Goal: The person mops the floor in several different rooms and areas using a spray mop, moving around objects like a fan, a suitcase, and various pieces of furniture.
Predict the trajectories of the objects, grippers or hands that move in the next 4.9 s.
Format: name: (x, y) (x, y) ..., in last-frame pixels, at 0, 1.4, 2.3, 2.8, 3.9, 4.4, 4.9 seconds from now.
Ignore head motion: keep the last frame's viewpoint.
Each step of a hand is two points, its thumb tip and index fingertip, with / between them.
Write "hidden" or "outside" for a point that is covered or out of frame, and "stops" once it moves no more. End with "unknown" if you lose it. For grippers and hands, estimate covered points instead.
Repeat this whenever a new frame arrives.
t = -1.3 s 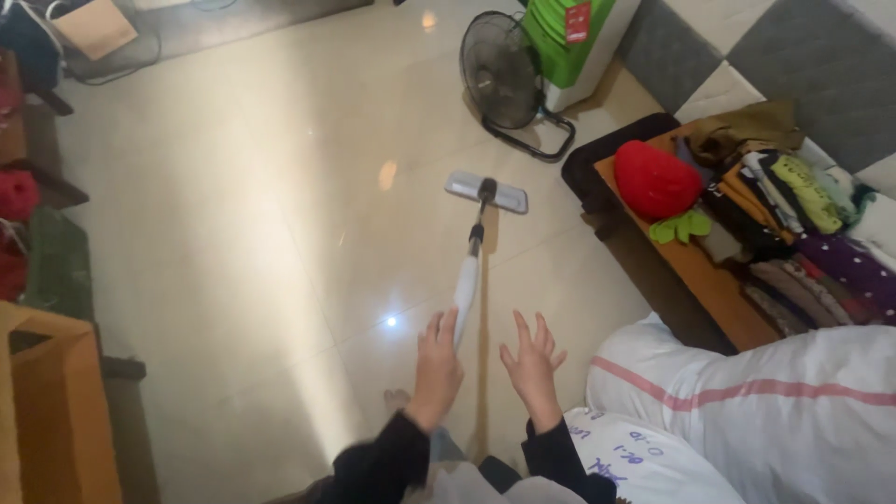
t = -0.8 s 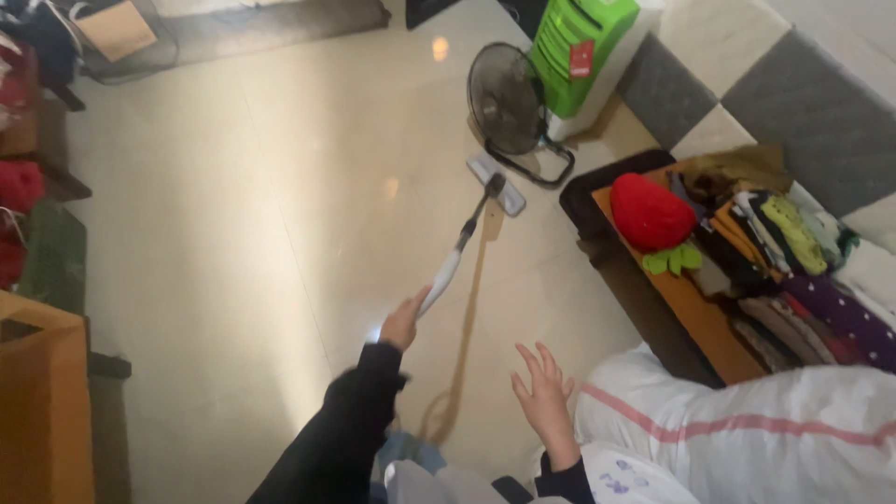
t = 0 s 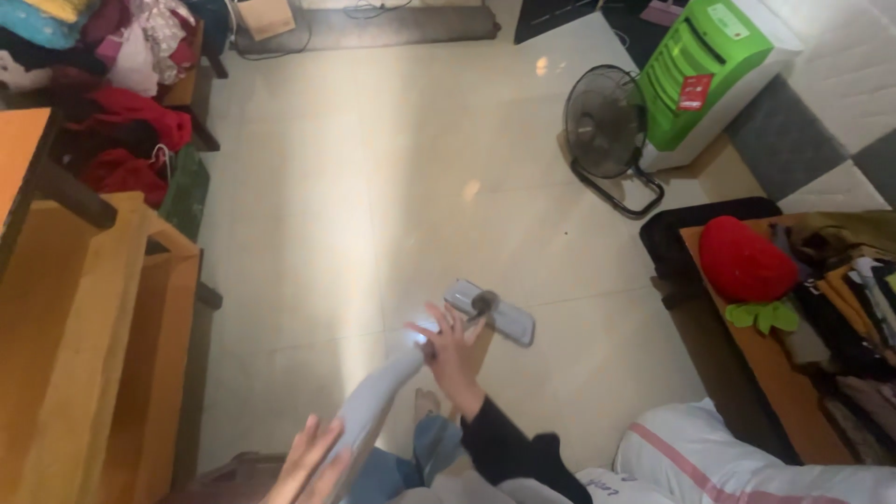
gray and white spray mop: (424, 350) (496, 267) (520, 295) (512, 277) (512, 200) (540, 165) (543, 102)
left hand: (344, 464)/(348, 437) (451, 400)/(484, 372) (530, 462)/(537, 415) (460, 406)/(471, 387) (474, 272)/(457, 238) (510, 257)/(503, 219) (516, 172)/(512, 139)
right hand: (425, 348)/(409, 327) (487, 416)/(502, 365) (535, 458)/(573, 381) (497, 402)/(527, 354) (557, 322)/(564, 278) (591, 277)/(592, 248) (580, 170)/(582, 149)

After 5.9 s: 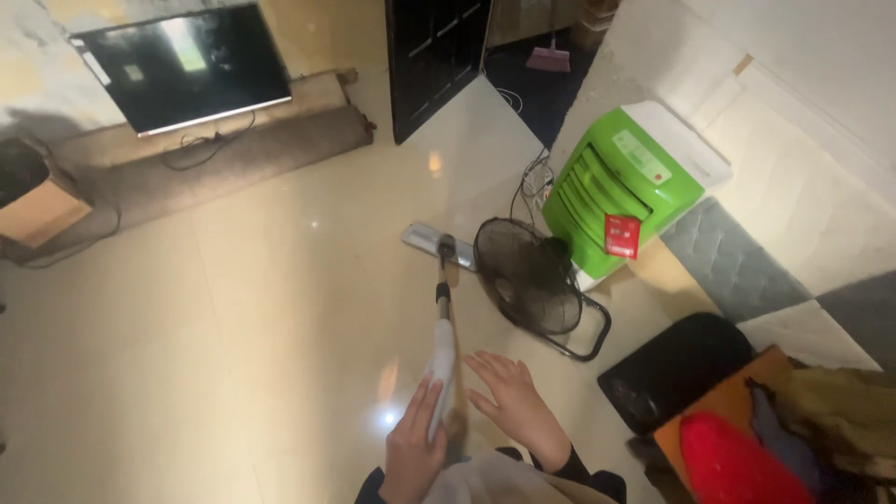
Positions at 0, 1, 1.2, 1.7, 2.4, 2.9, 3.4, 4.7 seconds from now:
gray and white spray mop: (444, 297) (440, 100) (435, 70) (450, 38) (446, 119) (429, 124) (435, 83) (422, 150)
left hand: (438, 423)/(437, 378) (421, 174)/(418, 140) (412, 134)/(411, 104) (431, 85)/(436, 56) (417, 197)/(418, 165) (366, 201)/(367, 153) (381, 139)/(389, 103) (359, 227)/(362, 192)
right hand: (469, 394)/(467, 355) (482, 218)/(482, 192) (480, 174)/(482, 150) (488, 148)/(494, 127) (506, 198)/(511, 173) (500, 236)/(502, 213) (475, 206)/(479, 181) (477, 236)/(483, 208)

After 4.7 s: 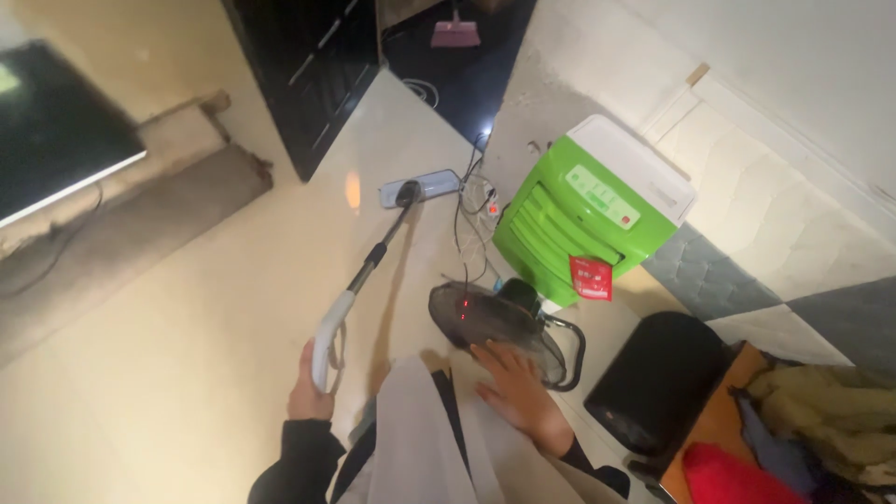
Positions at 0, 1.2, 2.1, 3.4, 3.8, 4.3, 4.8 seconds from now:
gray and white spray mop: (374, 258) (403, 197) (364, 269) outside (415, 426) (425, 293) (385, 216)
left hand: (317, 388)/(310, 341) (376, 286)/(388, 243) (304, 409)/(311, 362) outside outside (487, 419)/(457, 371) (416, 333)/(406, 287)
right hand: (478, 391)/(477, 349) (463, 371)/(465, 332) (474, 409)/(470, 373) outside outside/(478, 474) (515, 365)/(511, 331) (496, 271)/(499, 231)

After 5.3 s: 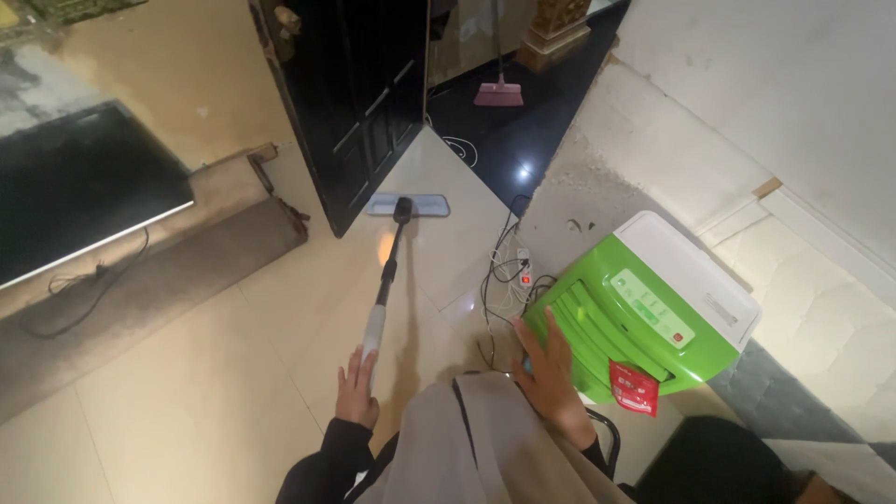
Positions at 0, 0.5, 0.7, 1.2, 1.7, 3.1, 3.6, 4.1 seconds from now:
gray and white spray mop: (388, 273) (405, 220) (420, 214) (394, 282) (375, 499) outside outside outside
left hand: (364, 398)/(373, 353) (395, 303)/(393, 262) (424, 279)/(418, 240) (353, 388)/(358, 347) outside outside outside outside
right hand: (513, 364)/(517, 320) (533, 378)/(550, 340) (547, 403)/(568, 365) (560, 430)/(572, 389) outside/(498, 478) outside outside outside

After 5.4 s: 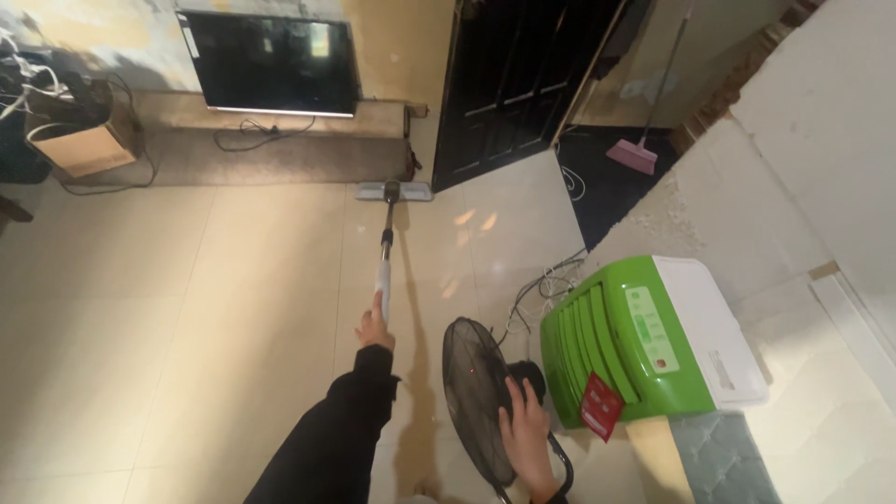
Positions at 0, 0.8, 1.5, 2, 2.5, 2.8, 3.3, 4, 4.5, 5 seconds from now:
gray and white spray mop: (386, 241) (296, 491) outside outside (226, 345) (217, 260) (208, 171) (231, 183) (229, 284) (187, 438)
left hand: (385, 329)/(377, 283) outside outside outside (230, 470)/(216, 415) (215, 376)/(193, 325) (201, 249)/(181, 209) (214, 272)/(208, 230) (244, 412)/(214, 373) outside
right hand: (503, 410)/(511, 380) outside outside outside (380, 420)/(369, 388) (340, 345)/(326, 317) (292, 239)/(278, 216) (292, 258)/(281, 234) (342, 390)/(333, 361) outside/(284, 485)

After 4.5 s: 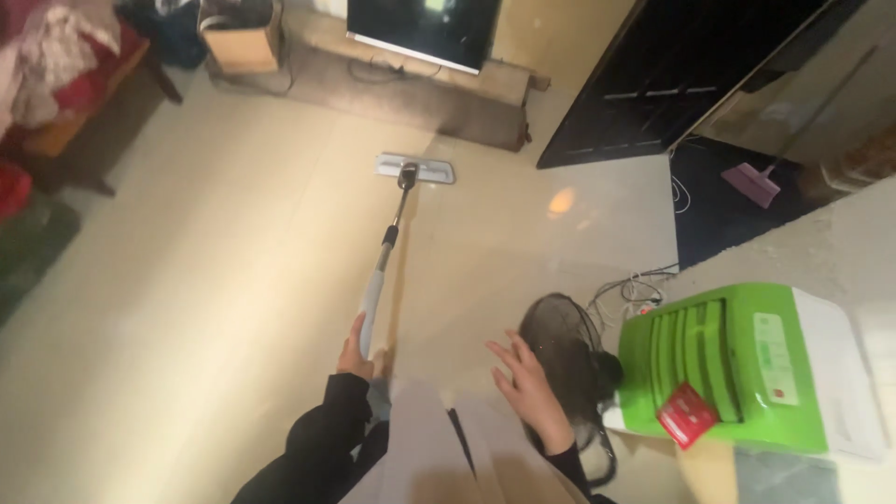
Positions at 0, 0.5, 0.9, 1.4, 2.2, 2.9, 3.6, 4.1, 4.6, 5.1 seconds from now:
gray and white spray mop: (389, 239) (372, 378) outside outside (95, 482) (152, 207) (161, 50) (215, 119) (198, 235) outside
left hand: (377, 357)/(362, 316) outside/(324, 468) outside outside outside (124, 325)/(121, 264) (151, 83)/(152, 44) (192, 199)/(197, 157) (170, 393)/(183, 336) outside
right hand: (494, 374)/(490, 344) (448, 485)/(440, 445) outside outside outside/(210, 499) (285, 344)/(283, 316) (289, 249)/(295, 226) (283, 274)/(287, 251) (255, 379)/(253, 350) outside/(106, 478)

